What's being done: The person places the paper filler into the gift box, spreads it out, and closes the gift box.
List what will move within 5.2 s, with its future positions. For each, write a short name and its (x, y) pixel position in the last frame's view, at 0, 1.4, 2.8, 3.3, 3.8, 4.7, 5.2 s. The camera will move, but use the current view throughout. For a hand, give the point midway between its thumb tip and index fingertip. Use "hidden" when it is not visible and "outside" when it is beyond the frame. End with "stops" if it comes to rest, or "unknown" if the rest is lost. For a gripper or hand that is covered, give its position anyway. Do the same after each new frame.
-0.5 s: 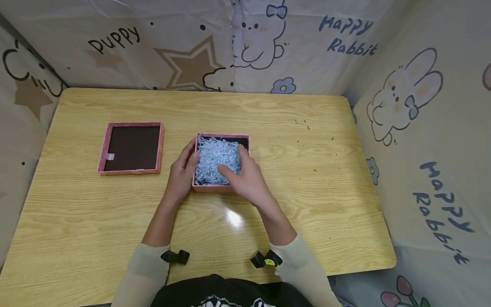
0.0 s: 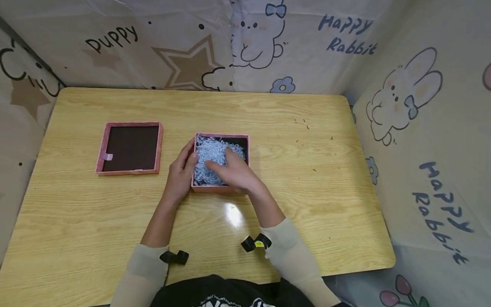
right hand: (218, 153) (203, 144) (210, 145) (223, 168) (227, 173) (211, 176) (211, 179)

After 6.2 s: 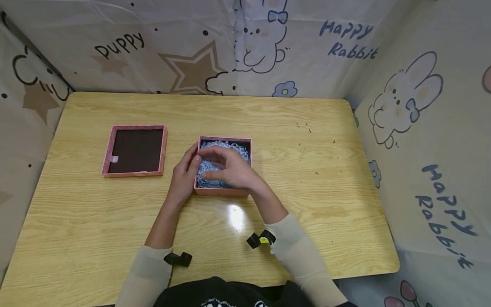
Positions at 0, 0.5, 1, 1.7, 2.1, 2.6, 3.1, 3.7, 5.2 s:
pink gift box lid: (136, 151) (136, 151) (136, 151) (136, 151) (136, 151) (136, 151) (136, 151) (132, 146) (195, 129)
blue shredded paper filler: (220, 165) (219, 167) (218, 168) (233, 169) stops
left hand: (200, 148) (200, 148) (200, 148) (147, 143) (102, 144) (92, 147) (104, 148) (99, 145) (167, 128)
right hand: (202, 163) (205, 166) (208, 159) (186, 153) (160, 154) (159, 157) (157, 159) (155, 156) (221, 142)

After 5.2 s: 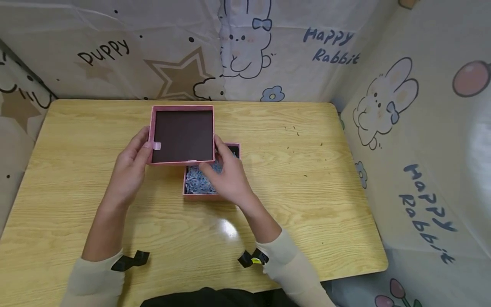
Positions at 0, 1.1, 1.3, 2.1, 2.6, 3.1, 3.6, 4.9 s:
pink gift box lid: (182, 135) (217, 135) (218, 136) (216, 136) (212, 141) (213, 141) (212, 160) (214, 167)
left hand: (152, 134) (182, 132) (183, 132) (178, 138) (182, 148) (184, 160) (184, 182) (188, 188)
right hand: (208, 147) (245, 145) (245, 142) (253, 143) (241, 153) (239, 162) (238, 179) (236, 186)

